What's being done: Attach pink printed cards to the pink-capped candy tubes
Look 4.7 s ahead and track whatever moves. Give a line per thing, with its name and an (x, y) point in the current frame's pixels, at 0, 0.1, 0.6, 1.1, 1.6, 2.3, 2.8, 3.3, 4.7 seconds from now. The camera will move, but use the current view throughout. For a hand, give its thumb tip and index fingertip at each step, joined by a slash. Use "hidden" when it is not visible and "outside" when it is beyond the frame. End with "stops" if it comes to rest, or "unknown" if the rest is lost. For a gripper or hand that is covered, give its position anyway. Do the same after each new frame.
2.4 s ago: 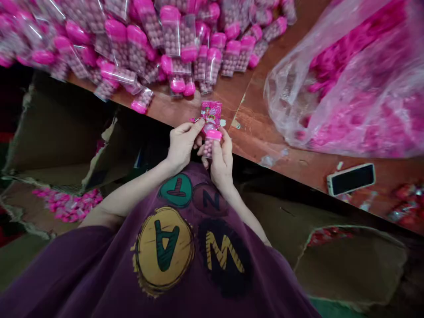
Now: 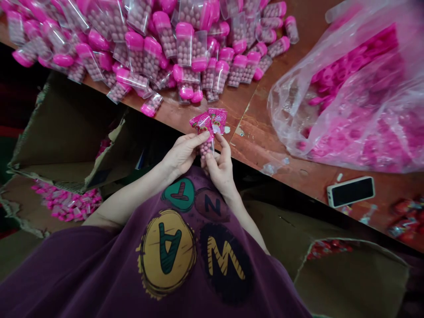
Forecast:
pink printed card sleeve: (202, 123) (202, 123) (204, 125) (204, 128) (208, 127) (208, 129) (209, 127) (200, 129) (199, 136)
left hand: (212, 129)/(207, 140) (212, 130)/(209, 140) (214, 131)/(210, 142) (201, 121)/(196, 132) (216, 140)/(213, 144) (218, 143)/(214, 150) (210, 135)/(210, 138) (209, 128)/(207, 142) (199, 121)/(188, 134)
right hand: (205, 151)/(214, 132) (207, 150)/(213, 131) (206, 150)/(215, 132) (208, 149)/(212, 133) (207, 151)/(213, 135) (210, 148)/(214, 134) (211, 149)/(214, 135) (204, 150)/(210, 136) (208, 150)/(204, 138)

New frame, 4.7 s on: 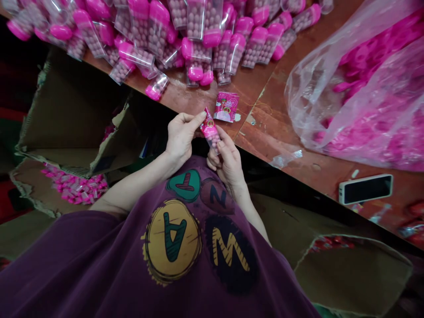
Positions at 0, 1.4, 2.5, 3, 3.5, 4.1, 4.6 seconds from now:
pink printed card sleeve: (208, 123) (207, 117) (216, 115) (211, 117) (209, 120) (215, 118) (214, 118)
left hand: (209, 105)/(196, 121) (219, 122)/(216, 132) (222, 126)/(221, 132) (214, 111)/(214, 127) (210, 111)/(212, 128) (225, 128)/(219, 138) (220, 118)/(218, 131)

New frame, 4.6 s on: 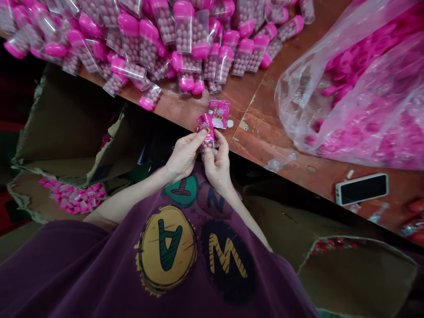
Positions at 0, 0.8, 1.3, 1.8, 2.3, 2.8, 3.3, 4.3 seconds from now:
pink-capped clear candy tube: (208, 142) (211, 139) (208, 145) (202, 147) (195, 140) (204, 126) (220, 130) (226, 134)
pink printed card sleeve: (205, 126) (208, 119) (204, 127) (195, 132) (193, 123) (199, 103) (210, 104) (220, 117)
left hand: (211, 126)/(210, 138) (207, 132)/(213, 130) (205, 120)/(209, 127) (195, 120)/(194, 132) (192, 111)/(200, 119) (200, 87)/(209, 97) (213, 88)/(219, 97) (223, 112)/(222, 117)
right hand: (205, 147)/(213, 129) (207, 148)/(217, 130) (204, 151)/(213, 134) (200, 157)/(200, 137) (195, 152)/(196, 133) (202, 138)/(199, 126) (221, 139)/(217, 128) (223, 138)/(224, 123)

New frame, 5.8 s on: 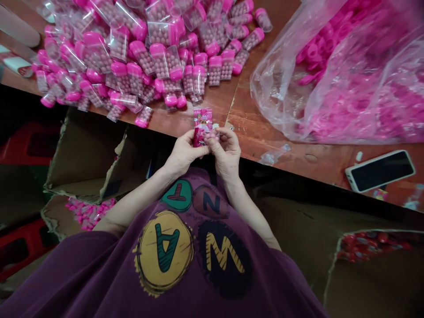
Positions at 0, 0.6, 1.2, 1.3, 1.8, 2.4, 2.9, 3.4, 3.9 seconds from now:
pink-capped clear candy tube: (210, 136) (210, 146) (216, 146) (212, 141) (207, 134) (221, 149) (202, 142) (201, 140) (198, 138)
pink printed card sleeve: (201, 134) (202, 144) (206, 145) (204, 140) (201, 134) (209, 144) (200, 135) (205, 133) (248, 126)
left hand: (219, 149)/(208, 136) (220, 154)/(214, 148) (223, 154)/(219, 147) (221, 150)/(215, 144) (216, 146)/(212, 136) (213, 152)/(218, 139) (196, 145)/(190, 140) (201, 140)/(203, 142) (199, 140)/(199, 141)
right hand: (209, 139)/(214, 129) (251, 123)/(225, 114) (247, 122)/(227, 118) (254, 119)/(234, 115) (209, 135)/(211, 128) (224, 140)/(226, 133) (207, 132)/(216, 132) (210, 129)/(216, 131) (252, 120)/(253, 127)

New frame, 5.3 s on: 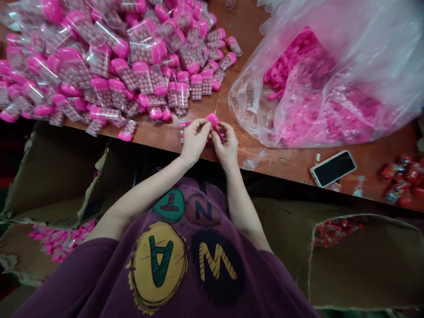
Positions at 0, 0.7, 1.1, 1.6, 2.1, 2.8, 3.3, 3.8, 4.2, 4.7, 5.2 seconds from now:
pink-capped clear candy tube: (214, 125) (242, 132) (240, 130) (228, 133) (226, 137) (222, 142) (224, 145) (216, 150) (217, 144) (220, 172) (238, 172)
pink printed card sleeve: (217, 135) (221, 147) (224, 154) stops
left hand: (210, 122)/(211, 125) (228, 136)/(230, 135) (238, 140)/(229, 135) (228, 139)/(221, 135) (228, 143)/(225, 141) (225, 139)/(223, 143) (231, 149)/(226, 149) (222, 152)/(219, 147) (219, 150)/(221, 143) (225, 171)/(220, 162) (218, 151)/(213, 155)
right hand: (212, 131)/(215, 123) (249, 122)/(242, 122) (252, 122)/(235, 123) (237, 130)/(236, 121) (232, 136)/(231, 122) (227, 146)/(224, 129) (214, 153)/(223, 134) (206, 158)/(218, 135) (227, 152)/(231, 132) (221, 178)/(215, 165) (230, 170)/(236, 165)

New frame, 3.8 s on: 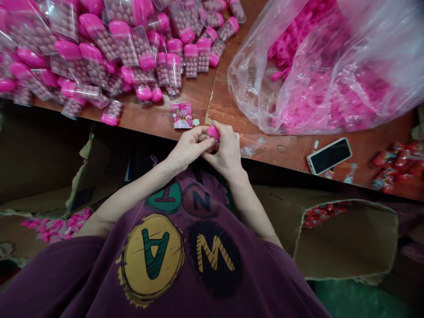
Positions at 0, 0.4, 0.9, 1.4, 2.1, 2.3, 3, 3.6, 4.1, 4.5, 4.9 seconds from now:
pink-capped clear candy tube: (212, 135) (213, 129) (217, 159) (235, 159) (238, 143) (239, 141) (230, 146) (227, 152) (226, 150) (233, 153) (222, 147)
pink printed card sleeve: (220, 140) (220, 140) (220, 140) (220, 138) (222, 130) (219, 132) (207, 132) (211, 134) (212, 138) (218, 139) (205, 133)
left hand: (219, 137)/(216, 132) (216, 135)/(218, 127) (221, 159)/(216, 149) (214, 137)/(209, 141) (221, 138)/(211, 143) (217, 140)/(209, 144) (201, 134)/(205, 132) (204, 143)/(207, 142) (210, 152)/(213, 150) (207, 134)/(205, 146) (208, 123)/(198, 140)
right hand: (201, 144)/(215, 119) (224, 138)/(230, 114) (217, 165)/(211, 152) (227, 157)/(233, 152) (224, 134)/(234, 137) (226, 134)/(236, 132) (235, 133)/(228, 136) (232, 142)/(226, 142) (215, 146)/(224, 143) (220, 149)/(232, 145) (213, 145)/(224, 138)

